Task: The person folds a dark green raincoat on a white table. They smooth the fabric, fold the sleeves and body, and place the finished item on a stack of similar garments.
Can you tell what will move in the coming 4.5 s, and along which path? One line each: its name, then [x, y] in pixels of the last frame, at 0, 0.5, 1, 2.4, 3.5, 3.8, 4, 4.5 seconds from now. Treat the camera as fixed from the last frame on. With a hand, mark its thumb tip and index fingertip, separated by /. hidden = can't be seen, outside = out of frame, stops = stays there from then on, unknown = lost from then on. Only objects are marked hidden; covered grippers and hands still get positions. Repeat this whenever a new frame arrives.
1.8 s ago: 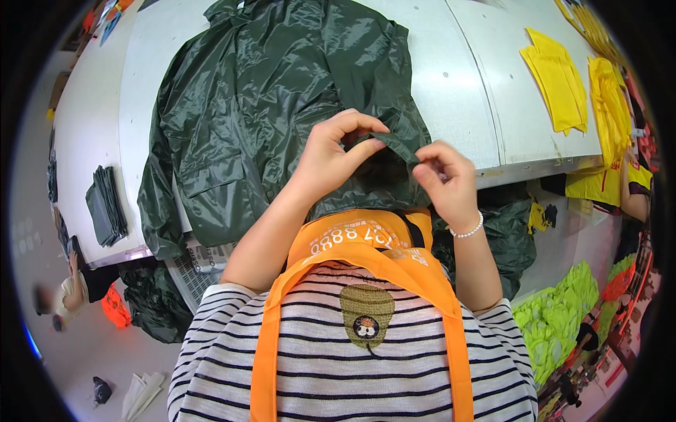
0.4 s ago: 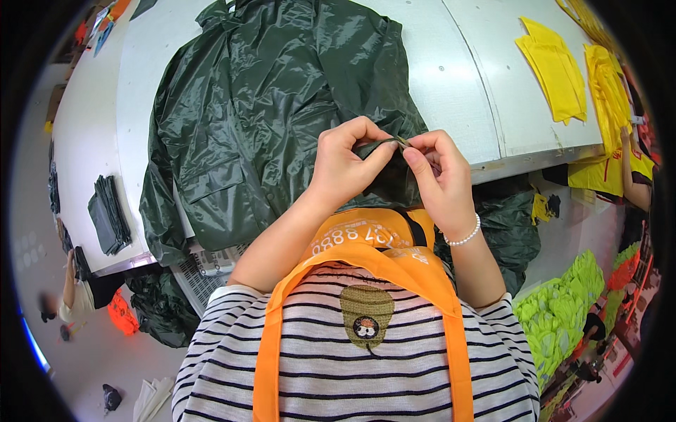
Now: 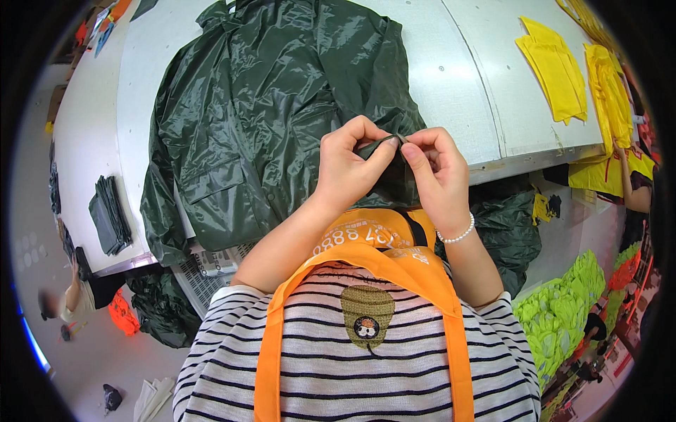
dark green raincoat: [285, 116] [288, 115] [288, 116] [269, 117] [281, 138] [283, 140] [280, 133] [266, 141]
pink thread snips: [406, 142] [437, 170] [463, 187] hidden hidden [323, 214] [332, 192] [311, 194]
left hand: [390, 140]/[382, 142] [393, 140]/[386, 127] [387, 157]/[383, 150] [271, 222]/[251, 201] [274, 171]/[256, 147] [272, 170]/[259, 148] [296, 197]/[295, 188] [288, 191]/[282, 186]
right hand: [404, 147]/[410, 145] [407, 167]/[417, 154] [445, 165]/[448, 156] [384, 207]/[379, 186] [356, 159]/[345, 143] [320, 211]/[319, 207] [316, 195]/[321, 196] [305, 202]/[307, 193]

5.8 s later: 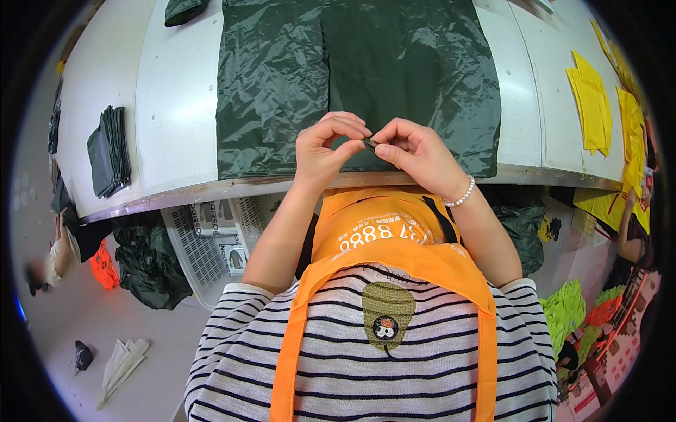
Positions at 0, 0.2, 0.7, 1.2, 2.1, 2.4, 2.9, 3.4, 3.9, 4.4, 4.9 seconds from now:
dark green raincoat: [355, 74] [356, 73] [357, 70] [361, 68] [370, 64] [374, 61] [373, 57] [363, 83] [397, 94] [426, 122] [414, 123]
pink thread snips: [397, 142] [400, 142] [409, 142] [420, 132] [434, 118] [446, 118] [451, 115] [530, 86] hidden hidden hidden
left hand: [362, 145]/[357, 139] [364, 145]/[359, 139] [368, 145]/[364, 139] [370, 140]/[365, 134] [398, 115]/[397, 112] [408, 114]/[409, 109] [416, 116]/[418, 111] [307, 172]/[292, 151] [325, 192]/[308, 167] [320, 189]/[305, 194] [334, 212]/[339, 179]
right hand: [375, 151]/[376, 146] [378, 151]/[378, 146] [383, 150]/[382, 147] [391, 137]/[391, 131] [418, 123]/[430, 110] [430, 121]/[438, 113] [434, 119]/[443, 110] [511, 80]/[512, 90] [498, 120]/[519, 85] [522, 164]/[520, 171] [522, 161]/[516, 169]

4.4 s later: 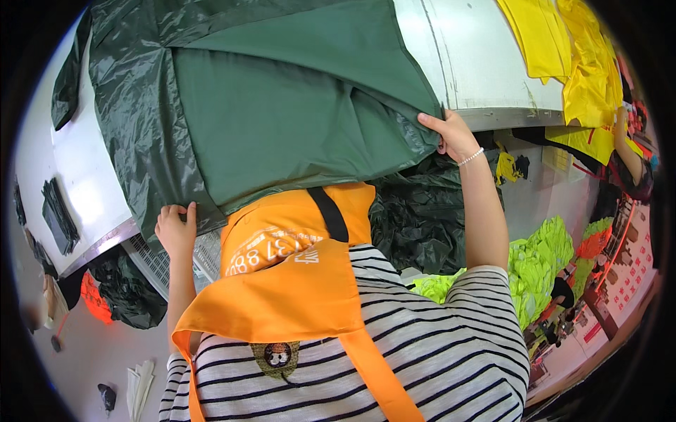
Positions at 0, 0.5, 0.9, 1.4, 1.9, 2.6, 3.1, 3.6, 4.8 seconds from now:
dark green raincoat: [264, 105] [252, 111] [232, 121] [224, 101] [228, 82] [186, 86] [122, 296] [206, 312] [129, 154]
pink thread snips: hidden hidden hidden hidden [493, 29] [476, 1] stops
left hand: [192, 207]/[182, 215] [213, 223]/[202, 194] [121, 232]/[132, 215] [120, 203]/[132, 196] [220, 216]/[204, 217] [146, 37]/[145, 47] outside outside [109, 196]/[94, 200]
right hand: [417, 114]/[423, 122] [421, 110]/[419, 121] [419, 111]/[434, 124] [407, 138]/[417, 146] [489, 38]/[489, 30] [194, 142]/[191, 130] [162, 141]/[146, 106] [465, 211]/[464, 192] [227, 93]/[224, 58]

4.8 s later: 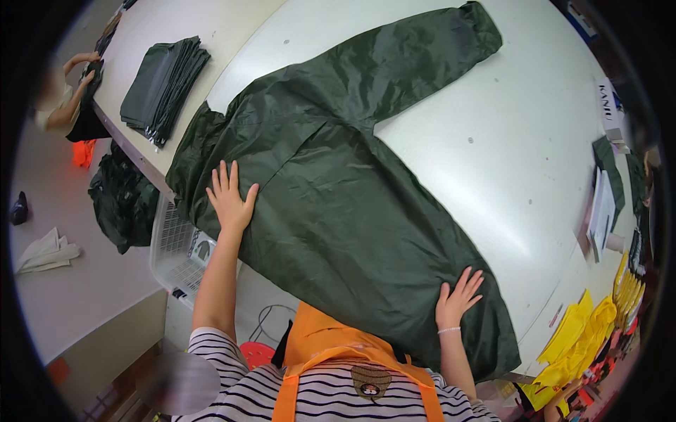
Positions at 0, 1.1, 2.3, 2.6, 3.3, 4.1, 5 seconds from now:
dark green raincoat: [338, 211] [413, 210] [524, 283] [538, 286] [530, 279] [515, 259] [476, 264]
left hand: [254, 186]/[232, 163] [252, 159]/[241, 132] [569, 286]/[561, 287] [590, 284]/[587, 284] [587, 287]/[581, 289] [556, 312]/[554, 303] [423, 245]/[426, 216]
right hand: [445, 281]/[469, 263] [512, 298]/[517, 293] [477, 338]/[470, 335] [469, 335]/[457, 335] [555, 247]/[555, 248] [559, 242]/[555, 247] [501, 340]/[509, 330]

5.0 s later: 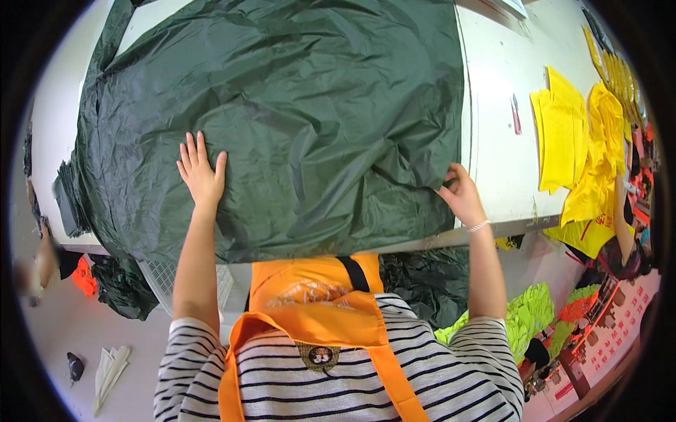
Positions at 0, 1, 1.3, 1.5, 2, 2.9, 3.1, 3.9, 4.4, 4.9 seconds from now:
dark green raincoat: [285, 127] [187, 165] [184, 170] [182, 173] [143, 158] [151, 146] [139, 162] [133, 152] [148, 146] [141, 151]
left hand: [223, 154]/[199, 134] [139, 258]/[140, 264] [130, 249]/[137, 245] [129, 260]/[138, 259] [61, 212]/[71, 202] [107, 193]/[101, 198] [97, 211]/[93, 204] [99, 202]/[96, 199] [100, 212]/[97, 211] [99, 215]/[95, 210]
right hand: [438, 189]/[445, 171] [358, 255]/[350, 227] [381, 250]/[359, 225] [383, 257]/[363, 236] [399, 67]/[401, 58] [193, 212]/[196, 197] [138, 254]/[150, 233] [221, 122]/[236, 93] [268, 118]/[287, 119] [291, 114]/[315, 109]

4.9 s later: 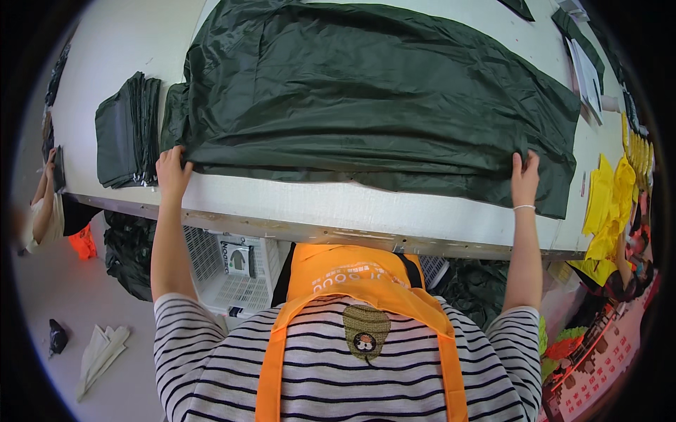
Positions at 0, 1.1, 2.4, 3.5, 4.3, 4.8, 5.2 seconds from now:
dark green raincoat: [364, 105] [398, 105] [394, 148] [347, 148] [309, 161] [290, 191] [379, 213]
left hand: [185, 162]/[182, 153] [323, 133]/[322, 93] [205, 182]/[196, 165] [212, 177]/[206, 163] [256, 216]/[253, 202] [216, 146]/[201, 126] [202, 150]/[210, 136]
right hand: [519, 154]/[526, 156] [460, 146]/[468, 120] [523, 212]/[521, 186] [488, 192]/[485, 182] outside [619, 361]/[628, 343] [622, 314]/[622, 305]

